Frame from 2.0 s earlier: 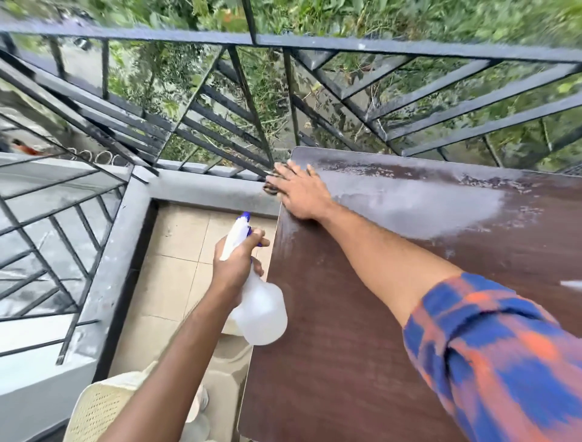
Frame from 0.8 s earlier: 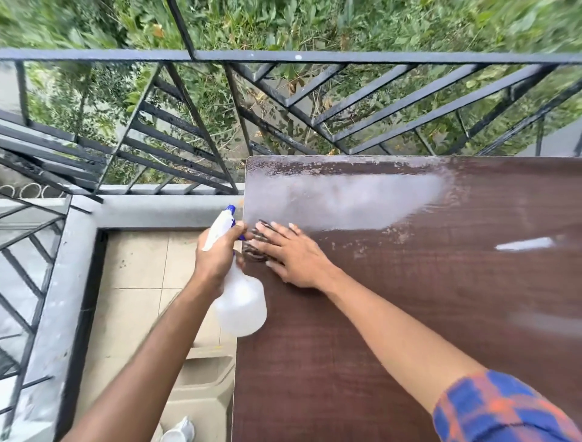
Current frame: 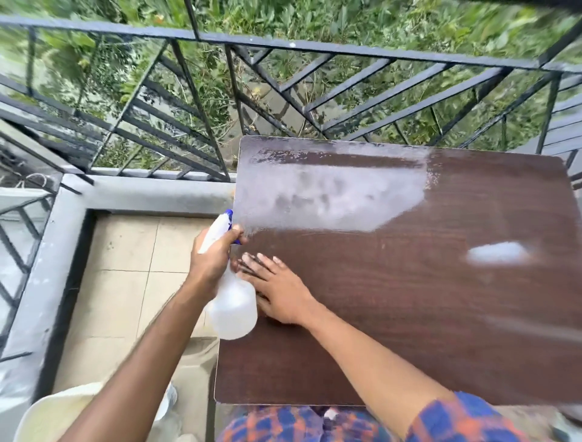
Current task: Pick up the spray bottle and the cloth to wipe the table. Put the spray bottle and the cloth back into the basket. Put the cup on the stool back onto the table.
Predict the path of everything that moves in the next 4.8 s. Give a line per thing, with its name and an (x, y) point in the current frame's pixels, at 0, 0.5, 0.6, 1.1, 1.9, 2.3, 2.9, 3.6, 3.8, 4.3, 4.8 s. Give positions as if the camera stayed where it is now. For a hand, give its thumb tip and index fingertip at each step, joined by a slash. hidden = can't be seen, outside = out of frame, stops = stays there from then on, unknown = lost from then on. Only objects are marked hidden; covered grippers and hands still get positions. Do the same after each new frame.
white spray bottle with blue nozzle: (228, 284) (238, 391) (240, 423) outside outside outside outside stops
dark checked cloth: (244, 269) (358, 288) (290, 316) (336, 374) outside (98, 437) (93, 425) (104, 419) stops
clear drinking glass: (166, 428) (166, 428) (166, 428) (166, 428) (166, 428) (166, 428) (166, 428) (166, 428) (166, 428) (167, 441) (173, 440)
left hand: (239, 228)/(243, 229) (251, 328)/(254, 327) (254, 358)/(255, 356) (225, 434)/(232, 435) outside outside outside outside outside outside outside
right hand: (254, 297)/(240, 272) (342, 312)/(359, 286) (288, 350)/(289, 316) (357, 411)/(336, 382) outside outside outside/(91, 437) outside/(149, 434) outside/(140, 438) outside outside/(152, 433)

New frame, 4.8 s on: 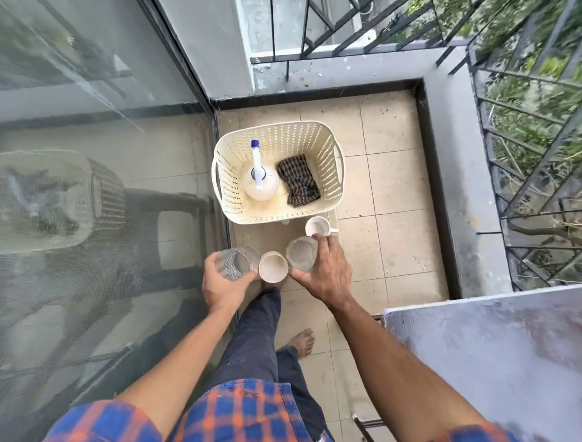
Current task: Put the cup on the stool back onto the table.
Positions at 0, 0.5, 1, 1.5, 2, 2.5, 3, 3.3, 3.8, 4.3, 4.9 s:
clear drinking glass: (236, 264) (247, 269) (519, 374) outside outside outside outside stops
clear drinking glass: (303, 253) (369, 304) outside outside outside stops
cream cup: (273, 267) (273, 267) (273, 267) (273, 267) (273, 267) (273, 267) (273, 267) (273, 267) (273, 267) (276, 265) (313, 256)
small white cup with handle: (317, 228) (317, 228) (317, 228) (317, 228) (317, 228) (317, 228) (317, 228) (317, 228) (317, 228) (317, 227) (369, 248)
left hand: (256, 270)/(223, 253) (272, 284)/(239, 257) (544, 428)/(545, 358) outside outside outside (416, 312)/(423, 301) (309, 322)/(301, 308) (283, 289)/(259, 256) (285, 278)/(278, 248) (324, 273)/(310, 237)
right hand: (287, 270)/(315, 237) (353, 332)/(395, 285) outside outside outside outside (503, 417)/(508, 414) (414, 367)/(406, 356) (337, 266)/(345, 241) (302, 235)/(323, 220) (352, 258)/(375, 237)

